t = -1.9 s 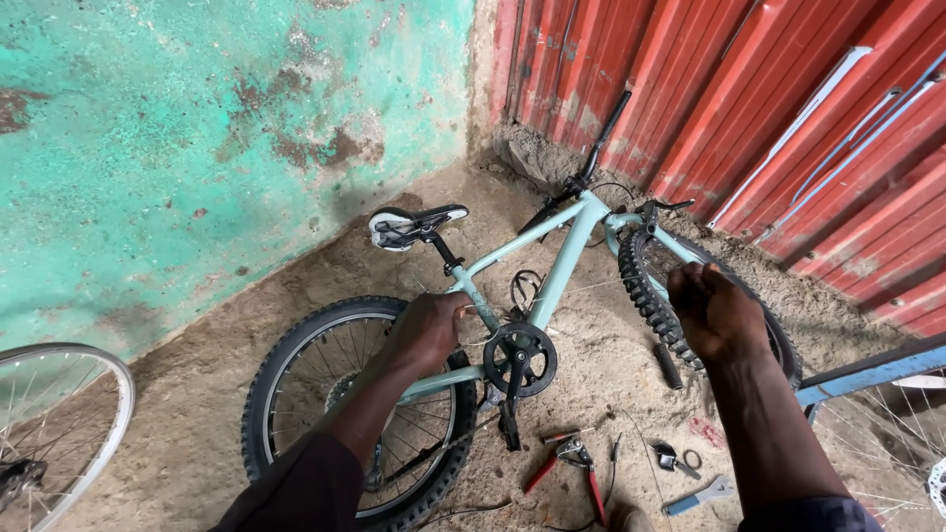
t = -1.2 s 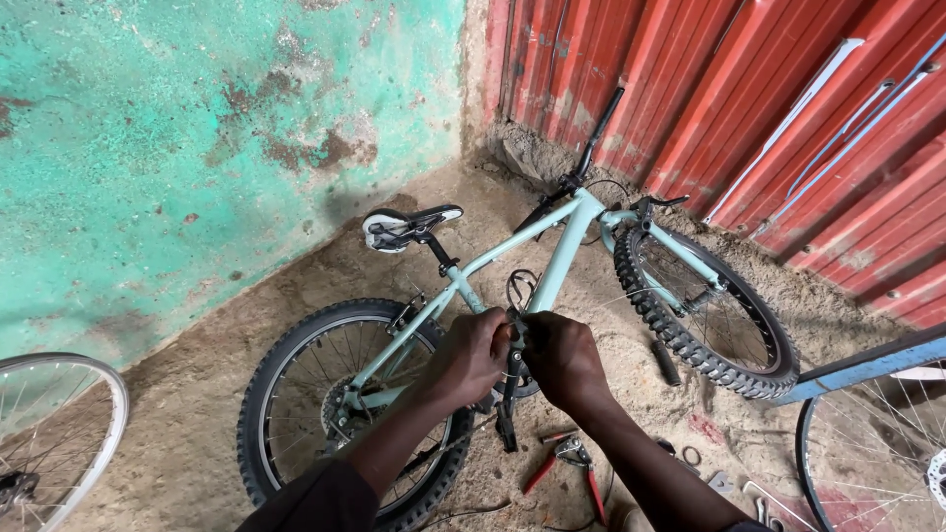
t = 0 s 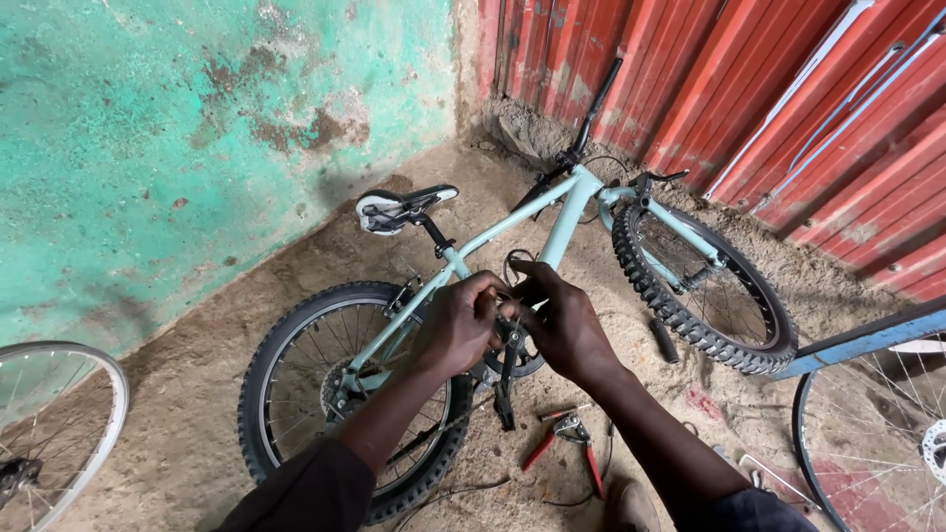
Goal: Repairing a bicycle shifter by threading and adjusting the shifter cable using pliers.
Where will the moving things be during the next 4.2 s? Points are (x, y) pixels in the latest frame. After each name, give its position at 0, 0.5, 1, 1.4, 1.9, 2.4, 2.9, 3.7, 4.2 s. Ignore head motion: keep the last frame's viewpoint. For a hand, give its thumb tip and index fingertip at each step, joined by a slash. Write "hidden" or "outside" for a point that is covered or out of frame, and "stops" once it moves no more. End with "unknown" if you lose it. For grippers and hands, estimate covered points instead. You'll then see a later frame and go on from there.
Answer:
thin metal shifter cable with black shifter: (506, 307) (495, 302) (496, 303) (500, 318) (515, 320) (500, 314) (510, 307) (482, 291) (492, 329)
left hand: (488, 301)/(501, 302) (481, 299)/(478, 315) (487, 303)/(483, 313) (488, 303)/(500, 323) (508, 310)/(508, 322) (495, 291)/(493, 307) (503, 309)/(499, 320) (468, 290)/(457, 315) (491, 309)/(490, 345)
right hand: (508, 306)/(515, 269) (696, 212)/(671, 224) (773, 210)/(740, 217) (500, 326)/(513, 278) (510, 335)/(510, 299) (497, 320)/(514, 278) (505, 324)/(506, 311) (715, 217)/(686, 216) (494, 356)/(483, 285)

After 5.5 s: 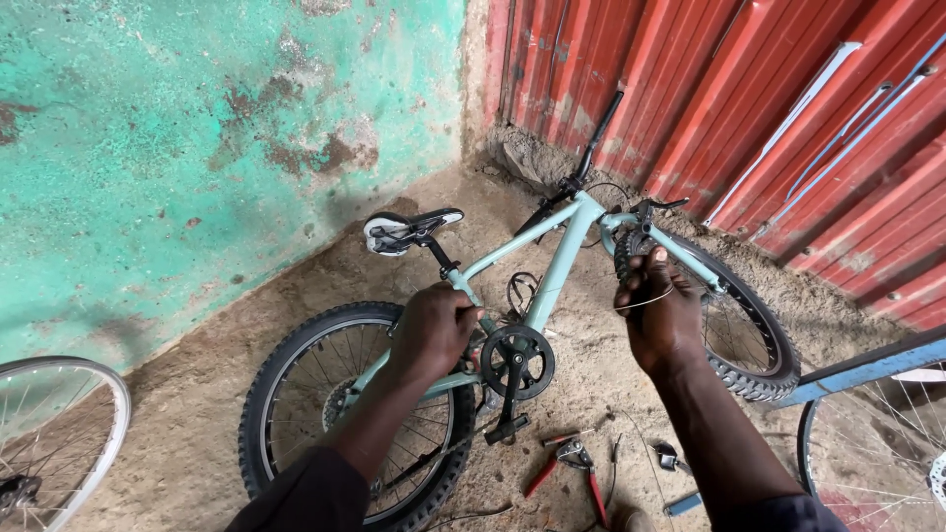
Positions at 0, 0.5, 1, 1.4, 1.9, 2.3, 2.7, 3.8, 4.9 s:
thin metal shifter cable with black shifter: (491, 313) (484, 339) (497, 350) (497, 357) (488, 339) (475, 365) (486, 343) (497, 346) (502, 361)
left hand: (476, 306)/(469, 315) (479, 322)/(467, 343) (499, 316)/(499, 339) (497, 325)/(490, 332) (476, 337)/(477, 337) (470, 327)/(454, 337) (481, 324)/(474, 341) (493, 330)/(495, 334) (495, 339)/(495, 351)
right hand: (667, 247)/(638, 259) (690, 247)/(672, 260) (509, 348)/(496, 329) (508, 349)/(506, 317) (641, 251)/(612, 265) (573, 288)/(560, 291) (490, 355)/(491, 353) (511, 345)/(514, 349) (507, 352)/(505, 346)

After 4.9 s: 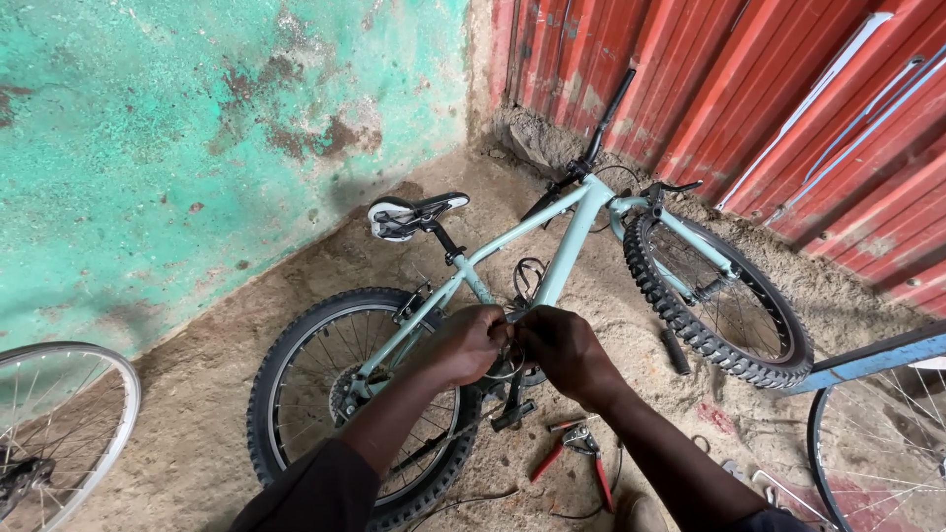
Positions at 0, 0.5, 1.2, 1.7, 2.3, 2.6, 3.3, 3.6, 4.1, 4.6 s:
thin metal shifter cable with black shifter: (506, 349) (503, 335) (509, 333) (513, 335) (502, 336) (511, 339) (520, 324) (495, 326) (577, 277) (713, 401)
left hand: (498, 326)/(498, 339) (496, 307)/(489, 324) (497, 313)/(500, 323) (496, 301)/(506, 324) (493, 316)/(498, 344) (501, 323)/(502, 351) (504, 311)/(503, 330) (492, 311)/(490, 323) (587, 258)/(584, 274) (701, 374)/(699, 392)
right hand: (511, 340)/(509, 334) (519, 329)/(512, 320) (518, 345)/(519, 317) (524, 318)/(526, 305) (635, 250)/(628, 255) (507, 363)/(504, 310) (561, 291)/(545, 286) (689, 251)/(653, 253) (754, 262)/(728, 267) (732, 465)/(726, 466)

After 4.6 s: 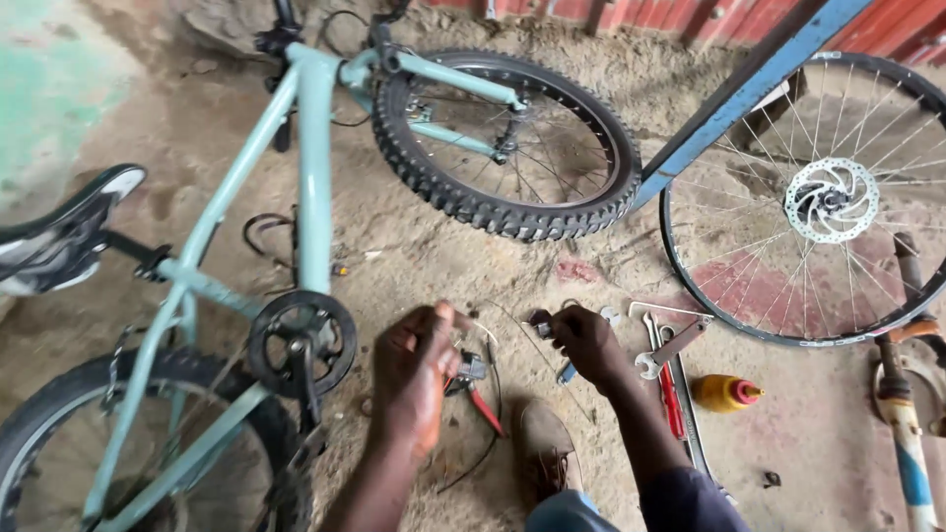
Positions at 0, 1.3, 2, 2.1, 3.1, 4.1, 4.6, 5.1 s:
thin metal shifter cable with black shifter: (473, 334) (274, 415) outside outside (47, 522) (61, 521) outside outside
left hand: (445, 311)/(455, 330) (235, 383)/(273, 394) outside outside (5, 530)/(58, 506) (12, 495)/(62, 505) (8, 528)/outside outside
right hand: (553, 327)/(549, 328) (377, 406)/(375, 407) outside outside (31, 519)/(29, 490) (6, 494)/(57, 388) (64, 508)/(71, 500) outside

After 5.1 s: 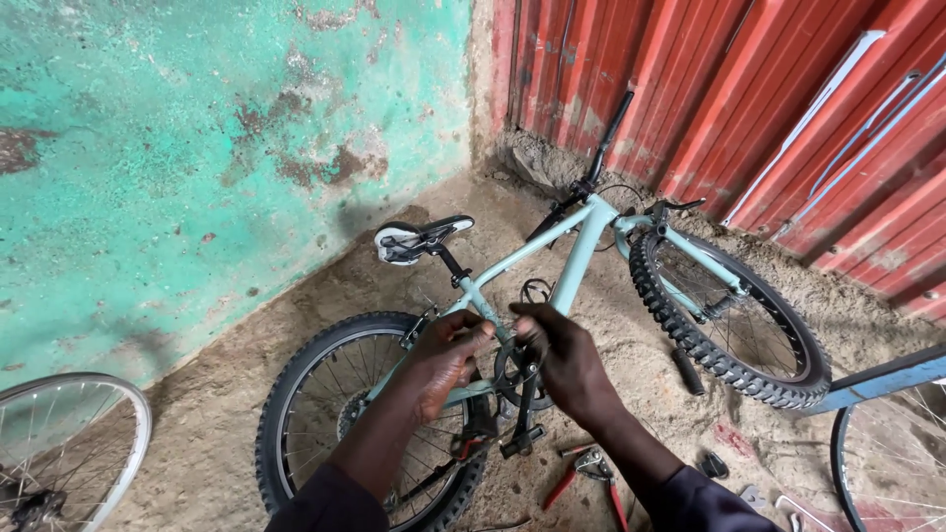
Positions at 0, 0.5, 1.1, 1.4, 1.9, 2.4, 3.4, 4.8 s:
thin metal shifter cable with black shifter: (498, 347) (496, 356) (493, 360) (495, 349) (494, 357) (492, 376) (518, 366) (510, 369)
left hand: (490, 328)/(487, 339) (486, 336)/(479, 357) (500, 359)/(494, 342) (496, 349)/(498, 341) (485, 354)/(476, 362) (492, 356)/(481, 373) (507, 363)/(498, 379) (498, 366)/(500, 366)
right hand: (520, 325)/(511, 311) (503, 339)/(552, 270) (489, 370)/(493, 368) (502, 344)/(504, 321) (570, 285)/(570, 267) (509, 352)/(490, 370) (548, 306)/(553, 301) (539, 317)/(520, 329)

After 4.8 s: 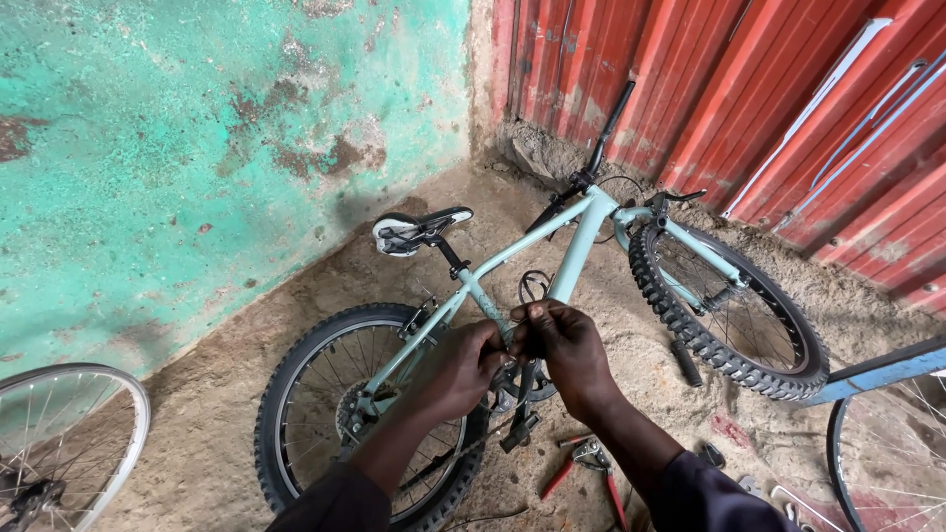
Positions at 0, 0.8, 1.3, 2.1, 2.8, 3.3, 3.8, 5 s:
thin metal shifter cable with black shifter: (508, 359) (513, 373) (489, 367) (487, 355) (477, 373) (479, 366) (494, 357) (488, 350)
left hand: (496, 356)/(499, 356) (493, 352)/(491, 353) (475, 345)/(469, 330) (481, 337)/(480, 339) (456, 343)/(461, 360) (469, 347)/(469, 359) (484, 353)/(485, 354) (475, 330)/(470, 341)
right hand: (537, 307)/(518, 320) (510, 341)/(511, 347) (495, 364)/(501, 370) (496, 364)/(495, 366) (486, 369)/(483, 358) (495, 359)/(498, 376) (542, 330)/(538, 321) (494, 355)/(492, 347)

